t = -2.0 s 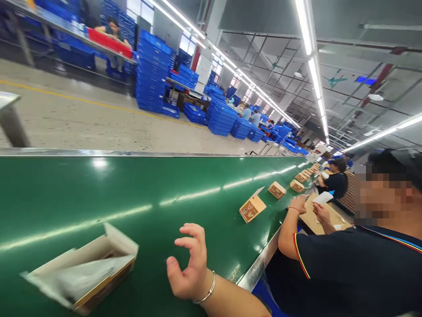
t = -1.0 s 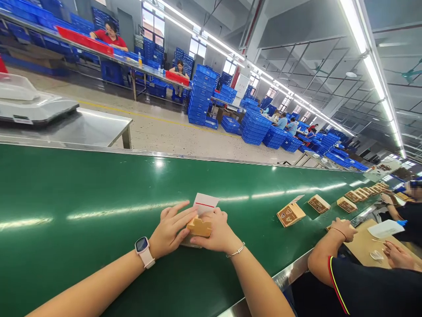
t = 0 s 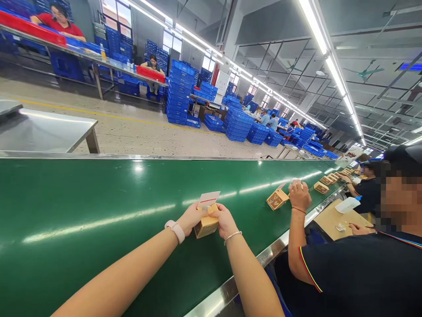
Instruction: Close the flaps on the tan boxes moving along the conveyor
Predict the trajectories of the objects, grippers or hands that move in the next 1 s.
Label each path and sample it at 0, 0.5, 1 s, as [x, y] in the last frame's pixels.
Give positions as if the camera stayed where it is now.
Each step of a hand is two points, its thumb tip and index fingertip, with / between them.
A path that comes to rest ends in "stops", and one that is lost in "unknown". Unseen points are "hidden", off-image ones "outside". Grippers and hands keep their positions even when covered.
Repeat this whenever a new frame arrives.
tan cardboard box: [206, 221] [216, 226] [216, 226]
left hand: [214, 212]/[208, 206] [42, 290]/[58, 278] outside
right hand: [208, 212]/[210, 207] [241, 211]/[244, 208] outside

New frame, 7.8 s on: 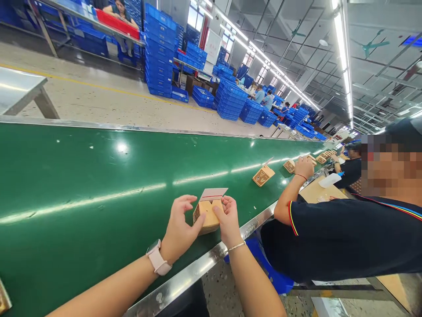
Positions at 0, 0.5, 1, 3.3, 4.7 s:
tan cardboard box: [209, 214] [220, 209] [232, 202] stops
tan cardboard box: hidden hidden hidden [55, 241] [135, 218]
left hand: [204, 211]/[197, 206] [219, 205]/[213, 196] unknown
right hand: [213, 207]/[221, 198] [228, 198]/[231, 196] [151, 249]/[147, 230] unknown

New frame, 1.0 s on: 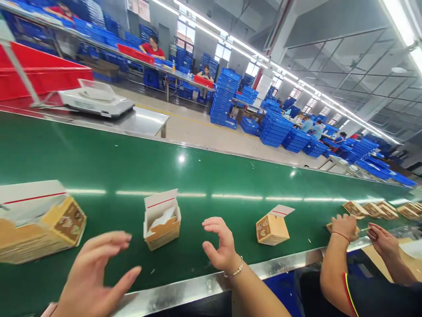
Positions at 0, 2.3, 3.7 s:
tan cardboard box: [43, 227] [159, 215] [198, 216]

